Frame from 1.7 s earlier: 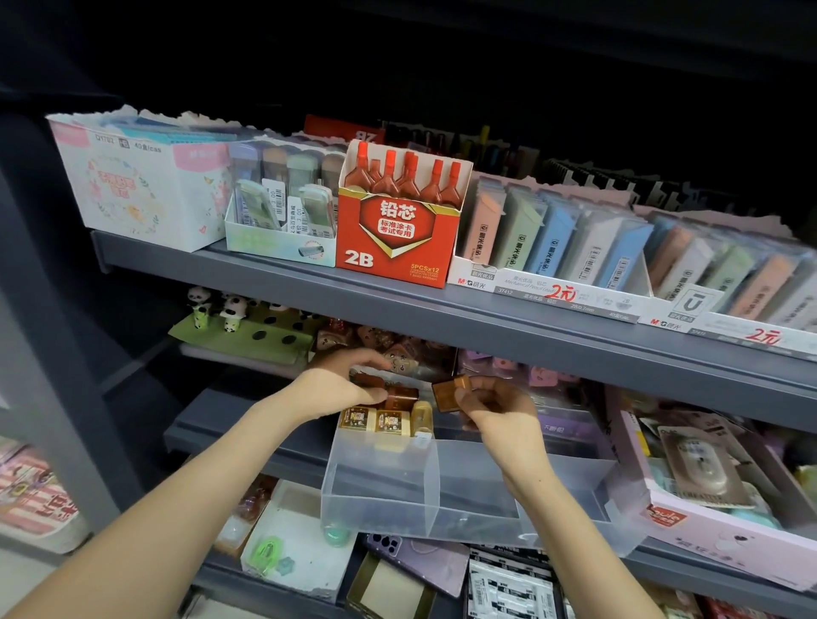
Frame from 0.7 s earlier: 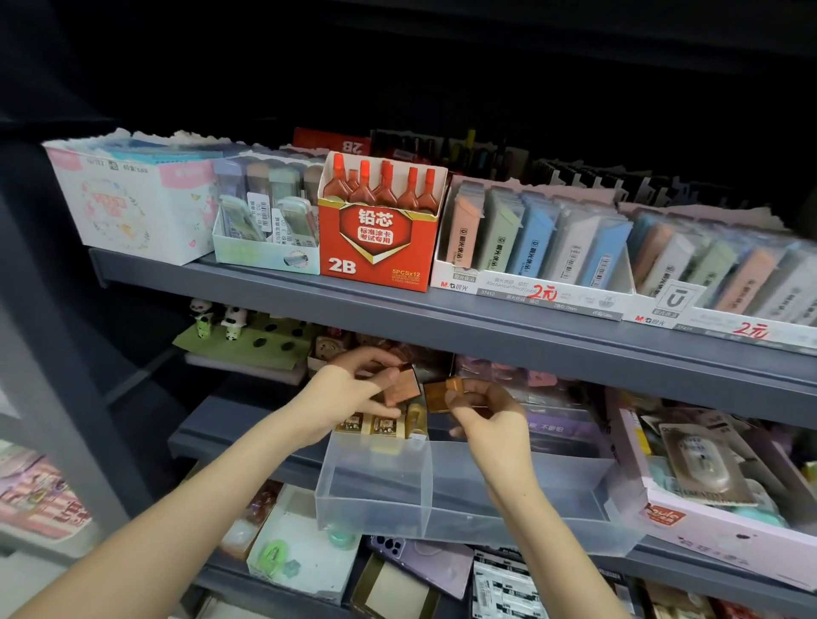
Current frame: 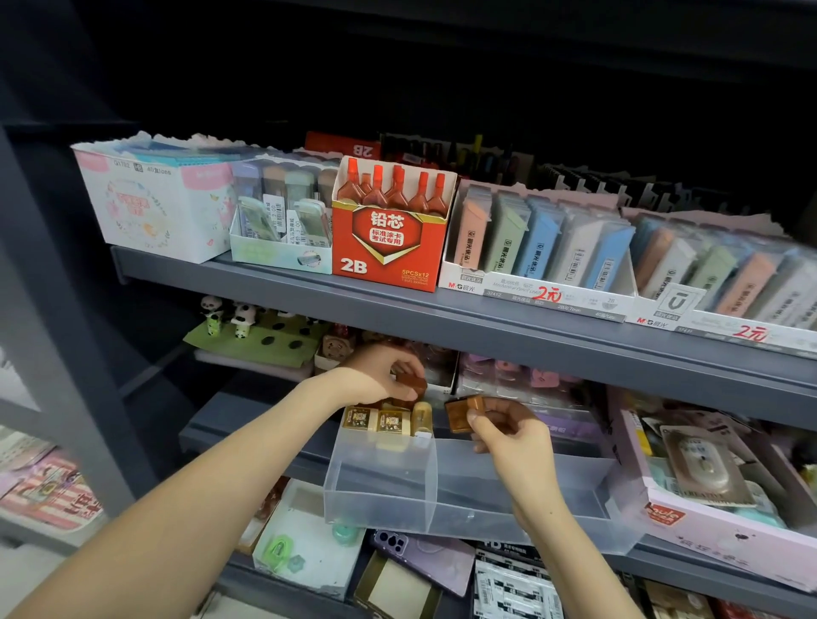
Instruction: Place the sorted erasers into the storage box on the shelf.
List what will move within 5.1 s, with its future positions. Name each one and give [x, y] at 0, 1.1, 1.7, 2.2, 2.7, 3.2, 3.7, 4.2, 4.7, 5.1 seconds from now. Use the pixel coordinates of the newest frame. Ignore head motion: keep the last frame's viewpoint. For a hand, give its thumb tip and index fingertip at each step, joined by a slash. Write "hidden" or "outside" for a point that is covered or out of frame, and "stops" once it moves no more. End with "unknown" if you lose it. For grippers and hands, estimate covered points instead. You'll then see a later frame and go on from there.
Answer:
orange block eraser: [465, 413] [439, 410] [437, 407] [441, 405] [417, 405] [360, 417] stops
dark brown block eraser: [410, 382] [396, 394] stops
tan block eraser: [359, 419] [359, 419] [360, 414] [369, 399] [363, 404] [363, 400] stops
cream block eraser: [393, 424] [393, 424] [393, 424] [393, 424] [393, 424] [393, 424] [393, 424] [394, 423] [392, 420] [398, 405]
left hand: [414, 393]/[425, 378] [367, 418]/[365, 395] [367, 419]/[377, 394] [369, 412]/[374, 391] [363, 413]/[356, 401] [339, 396]/[357, 392] [355, 411]/[360, 386] stops
right hand: [472, 414]/[473, 409] [447, 408]/[447, 402] [446, 404]/[447, 396] [450, 405]/[452, 396] [423, 401]/[426, 393] [358, 420]/[358, 393] [395, 412]/[406, 403] [386, 420]/[398, 398] [385, 416]/[384, 391] [399, 404]/[412, 377]

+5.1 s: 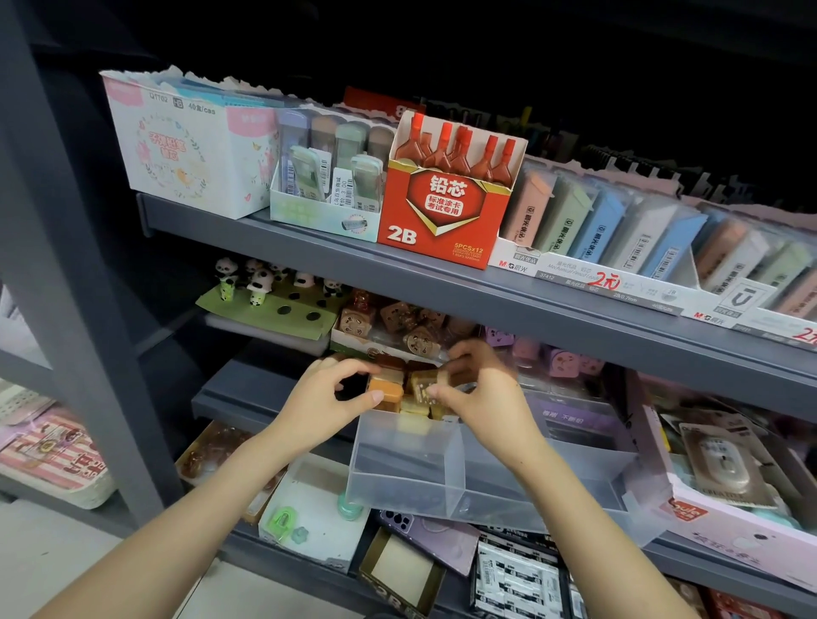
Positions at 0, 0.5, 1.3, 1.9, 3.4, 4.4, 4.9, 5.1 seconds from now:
cream block eraser: [428, 385] [417, 403] stops
pale yellow block eraser: hidden hidden [445, 398] [439, 382] [420, 385] stops
left hand: [379, 392]/[384, 367] [380, 391]/[382, 367] [410, 381]/[424, 365] [411, 384]/[422, 365] outside outside stops
right hand: [427, 384]/[443, 358] [411, 406]/[404, 391] [430, 410]/[438, 385] [444, 397]/[436, 371] outside outside outside outside

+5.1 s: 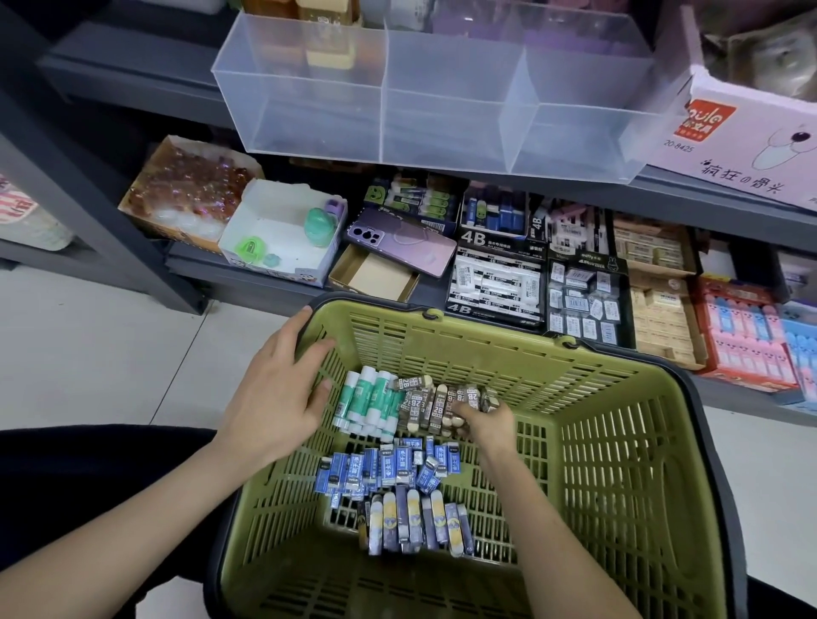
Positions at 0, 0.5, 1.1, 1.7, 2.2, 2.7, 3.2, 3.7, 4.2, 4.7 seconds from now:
bunch of brown-sleeved 2B erasers: [472, 401] [485, 341] [464, 122] [263, 15] [283, 23] outside outside outside outside outside
brown-sleeved 2B eraser: hidden hidden [551, 51] outside [400, 50] stops
brown-sleeved 2B eraser: hidden hidden hidden hidden hidden hidden outside [416, 7] [403, 37] hidden
left hand: [325, 381]/[330, 343] [494, 324]/[485, 301] [477, 87]/[485, 86] outside outside outside outside outside [319, 29]/outside [321, 23]/outside
right hand: [449, 406]/[487, 402] [436, 365]/[444, 328] [533, 74]/[516, 137] outside [401, 44]/[394, 46] [417, 39]/outside outside [423, 11]/[402, 21] [417, 27]/[397, 28] [380, 26]/[390, 42]

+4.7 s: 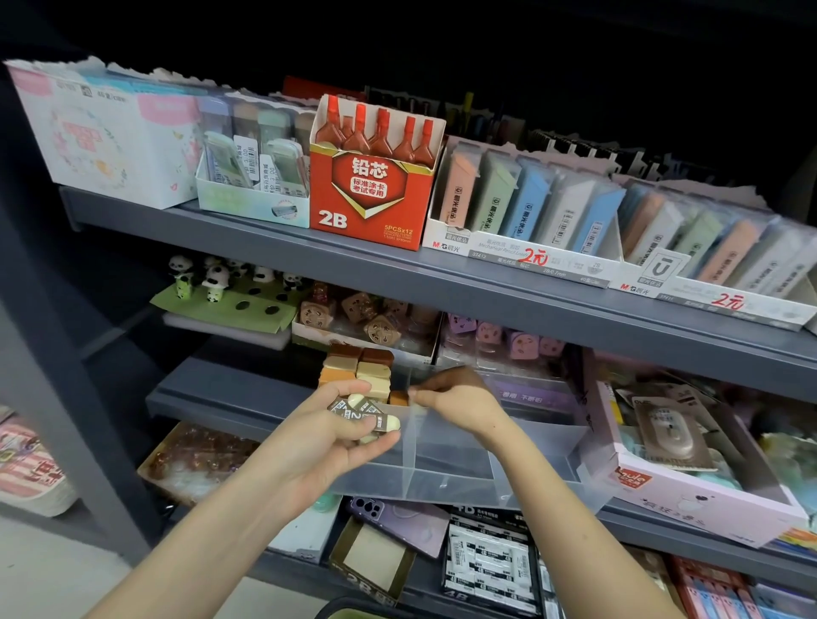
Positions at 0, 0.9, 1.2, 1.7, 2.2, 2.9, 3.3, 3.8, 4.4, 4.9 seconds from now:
bunch of brown-sleeved 2B erasers: [364, 415] [352, 427] [351, 427] [354, 424] [364, 420] [361, 418] [357, 417] [361, 415] [361, 414] hidden
brown-sleeved 2B eraser: hidden hidden hidden hidden hidden [447, 384] [415, 397] [414, 391] [414, 391] hidden
brown-sleeved 2B eraser: hidden hidden hidden hidden hidden hidden hidden hidden [448, 372] [419, 389]
left hand: [379, 432]/[383, 392] [360, 450]/[377, 410] [360, 451]/[377, 408] [368, 438]/[375, 402] [377, 423]/[378, 396] [375, 431]/[381, 394] [375, 420]/[366, 403] [381, 415]/[371, 400] [369, 407]/[375, 398] [384, 411]/[380, 393]
right hand: [405, 390]/[409, 392] [399, 393]/[409, 396] [422, 387]/[420, 392] [420, 402]/[417, 384] [436, 390]/[417, 382] [450, 376]/[448, 385] [414, 382]/[412, 393] [435, 380]/[423, 385] [461, 366]/[452, 362] [441, 390]/[414, 384]

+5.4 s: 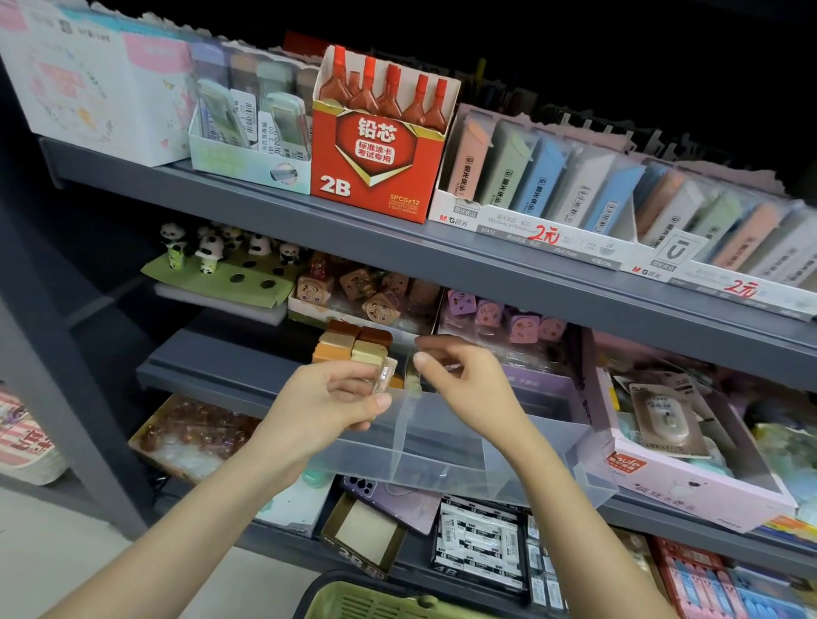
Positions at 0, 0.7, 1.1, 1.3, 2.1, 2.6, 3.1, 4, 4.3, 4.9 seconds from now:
brown-sleeved 2B eraser: [384, 376] [470, 364] [447, 345] [448, 352] [416, 360] stops
left hand: [390, 399]/[386, 366] [408, 398]/[399, 401] [337, 376]/[305, 343] [336, 375]/[300, 337] [338, 377]/[305, 338] [326, 379]/[298, 340] outside/[325, 580] outside/[313, 599] outside/[313, 600] outside/[471, 605]
right hand: [419, 355]/[410, 337] [459, 379]/[470, 378] [466, 353]/[445, 345] [465, 356]/[444, 353] [438, 369]/[411, 360] [462, 381]/[455, 364] outside outside outside outside

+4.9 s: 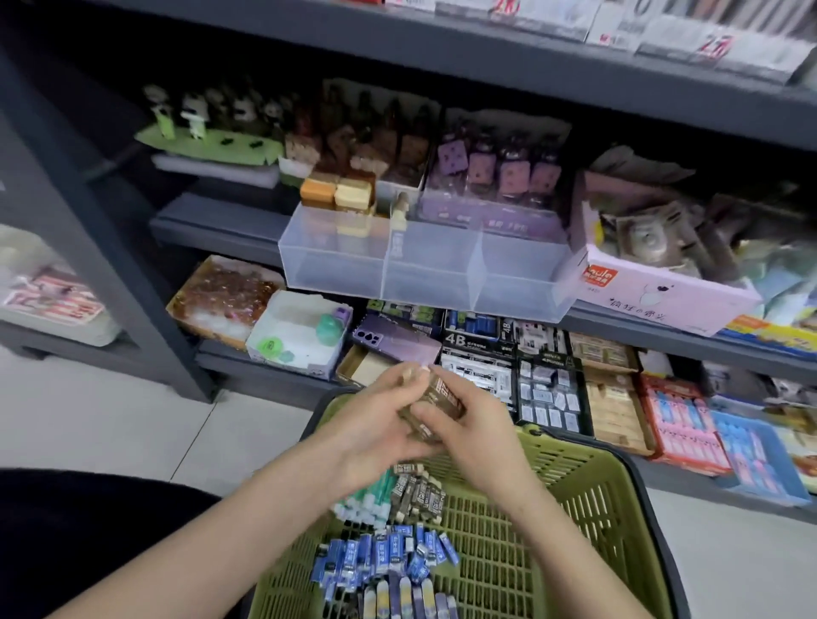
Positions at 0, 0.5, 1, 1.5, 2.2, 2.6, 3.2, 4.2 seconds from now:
bunch of brown-sleeved 2B erasers: [434, 401] [417, 315] [341, 205] [343, 203] [361, 202] [371, 216] [347, 202] [352, 205]
brown-sleeved 2B eraser: hidden hidden [459, 192] [416, 218] hidden hidden [411, 218] [411, 218]
brown-sleeved 2B eraser: hidden hidden hidden hidden hidden [397, 210] [430, 206] hidden
left hand: [434, 377]/[448, 374] [420, 277]/[422, 281] [342, 169]/[355, 183] [345, 169]/[349, 179] [370, 167]/[373, 172] [397, 197]/[392, 194] [373, 196]/[355, 189] [396, 199]/[378, 198]
right hand: [410, 404]/[407, 379] [434, 287]/[413, 282] [449, 188]/[474, 186] [416, 217]/[415, 208] [385, 199]/[379, 213] [384, 226]/[377, 194] [441, 202]/[427, 197] [388, 220]/[378, 183]

